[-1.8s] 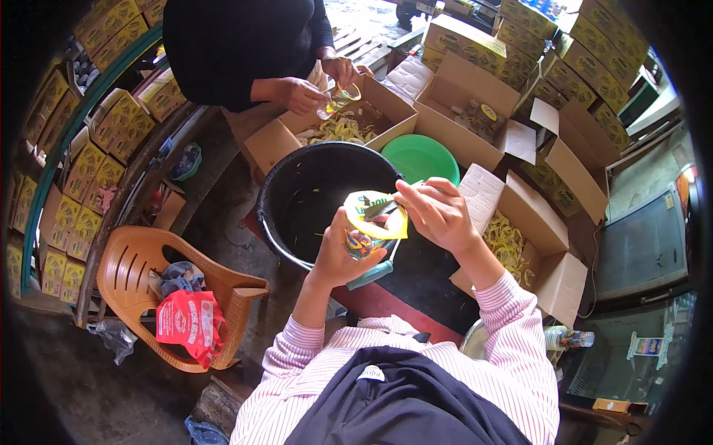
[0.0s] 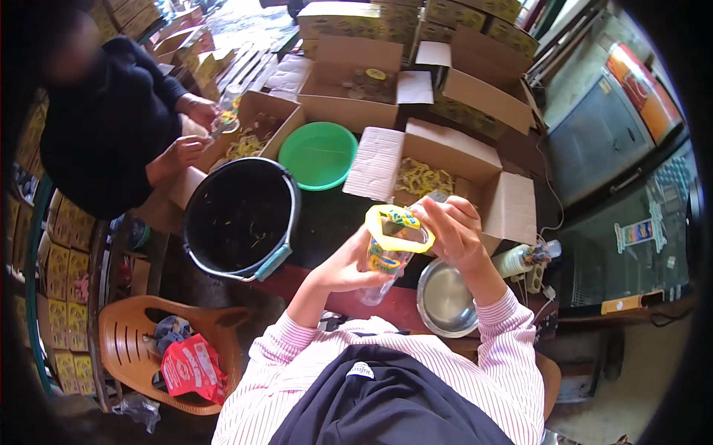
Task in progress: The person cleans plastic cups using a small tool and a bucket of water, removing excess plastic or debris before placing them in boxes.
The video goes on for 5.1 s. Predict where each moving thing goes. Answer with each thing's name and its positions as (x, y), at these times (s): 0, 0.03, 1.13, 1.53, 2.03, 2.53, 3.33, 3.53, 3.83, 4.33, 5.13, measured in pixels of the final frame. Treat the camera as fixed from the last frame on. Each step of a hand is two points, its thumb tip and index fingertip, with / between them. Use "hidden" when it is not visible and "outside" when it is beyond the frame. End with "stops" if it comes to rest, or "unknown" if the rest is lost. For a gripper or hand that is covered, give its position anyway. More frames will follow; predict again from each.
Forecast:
clear plastic cup with yellow rim: (389, 247) (397, 244) (421, 221) (417, 231) (423, 216) (423, 222) (434, 211) (436, 202) (438, 199) (434, 199) (436, 192)
small metal cutter blade: (429, 201) (441, 201) (462, 192) (457, 194) (473, 190) (465, 195) (479, 189) (479, 181) (476, 179) (468, 179) hidden
left hand: (381, 280)/(399, 231) (393, 273)/(401, 220) (422, 254)/(428, 208) (418, 264)/(432, 249) (422, 245)/(422, 196) (425, 250)/(423, 210) (430, 233)/(435, 195) (432, 228)/(437, 192) (437, 224)/(441, 192) stops
right hand: (416, 223)/(419, 199) (427, 222)/(431, 197) (451, 209)/(453, 186) (448, 215)/(449, 192) (461, 205)/(464, 183) (455, 211)/(456, 189) (470, 199)/(472, 179) (471, 192)/(472, 171) (467, 191)/(469, 169) (462, 192)/(466, 168) (468, 184)/(466, 167)

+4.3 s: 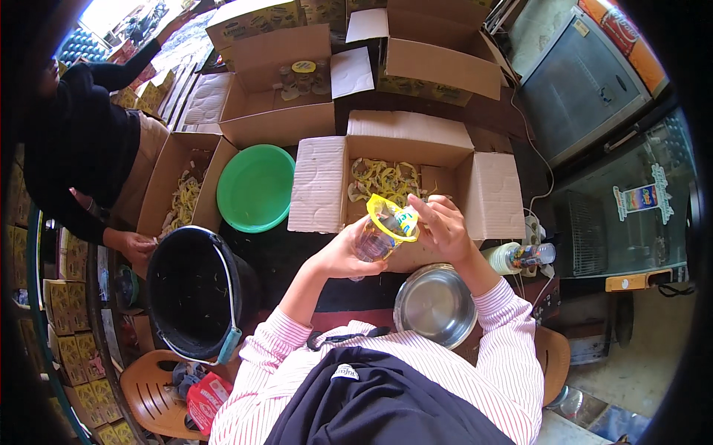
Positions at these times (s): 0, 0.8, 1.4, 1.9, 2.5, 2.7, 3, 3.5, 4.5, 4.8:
clear plastic cup with yellow rim: (381, 233) (376, 233) (381, 237) (386, 240) (383, 247) (384, 249) (388, 243) (398, 220) (392, 211) (388, 211)
left hand: (385, 267)/(392, 226) (379, 275)/(391, 230) (386, 277)/(385, 224) (391, 281)/(390, 224) (388, 292)/(396, 237) (387, 292)/(399, 242) (384, 285)/(408, 253) (393, 251)/(401, 211) (391, 242)/(397, 209) (387, 238)/(387, 200)
right hand: (415, 216)/(411, 194) (419, 210)/(409, 195) (432, 214)/(434, 193) (423, 221)/(434, 191) (424, 221)/(425, 196) (423, 223)/(427, 200) (421, 217)/(428, 189) (432, 199)/(444, 166) (423, 194)/(424, 168) (427, 191)/(428, 168)

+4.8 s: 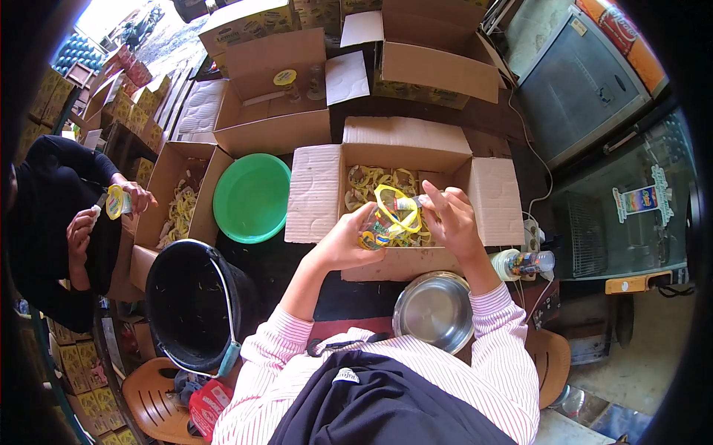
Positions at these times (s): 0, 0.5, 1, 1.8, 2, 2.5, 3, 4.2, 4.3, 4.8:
clear plastic cup with yellow rim: (385, 222) (389, 226) (386, 232) (368, 222) (369, 218) (375, 225) (359, 222) (345, 263) (346, 262) (348, 273)
small metal cutter blade: (416, 202) (418, 202) (412, 201) (432, 188) (430, 192) (407, 199) (430, 199) (385, 241) (385, 242) (408, 231)
left hand: (385, 250)/(385, 212) (387, 261)/(396, 221) (382, 271)/(405, 246) (369, 247)/(368, 208) (368, 240)/(368, 200) (368, 246)/(375, 204) (364, 251)/(361, 201) (338, 287)/(337, 238) (337, 289)/(336, 238) (343, 302)/(346, 250)
right hand: (425, 202)/(426, 180) (419, 211)/(418, 189) (411, 204)/(411, 187) (437, 193)/(441, 164) (432, 200)/(440, 166) (416, 216)/(396, 166) (431, 208)/(451, 170) (397, 265)/(398, 254) (394, 266)/(397, 254) (392, 278)/(387, 264)

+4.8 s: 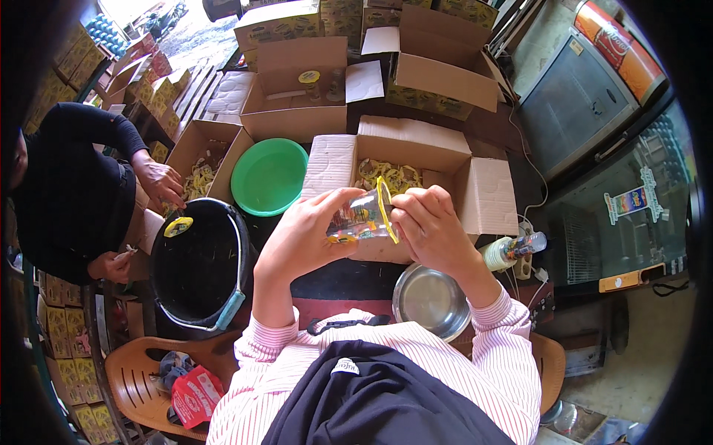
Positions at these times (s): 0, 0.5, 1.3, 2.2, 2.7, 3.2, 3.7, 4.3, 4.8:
clear plastic cup with yellow rim: (361, 217) (356, 208) (344, 198) (333, 199) (325, 238) (347, 265) (355, 285) (321, 266) (318, 244)
small metal cutter blade: (414, 185) (431, 182) (433, 175) (424, 215) (437, 282) (441, 275) (445, 269) (440, 278) (437, 278)
left hand: (353, 246)/(362, 195) (354, 237)/(351, 184) (352, 236)/(327, 175) (357, 229)/(326, 186) (351, 264)/(323, 224) (372, 291)/(345, 253) (377, 307)/(349, 270) (344, 293)/(310, 245) (331, 270)/(311, 223)
right hand: (398, 229)/(395, 213) (440, 196)/(442, 195) (428, 185)/(430, 179) (410, 225)/(439, 197) (430, 286)/(445, 274) (425, 288)/(437, 276) (440, 273)/(447, 264) (438, 285)/(445, 270) (441, 288)/(447, 268)

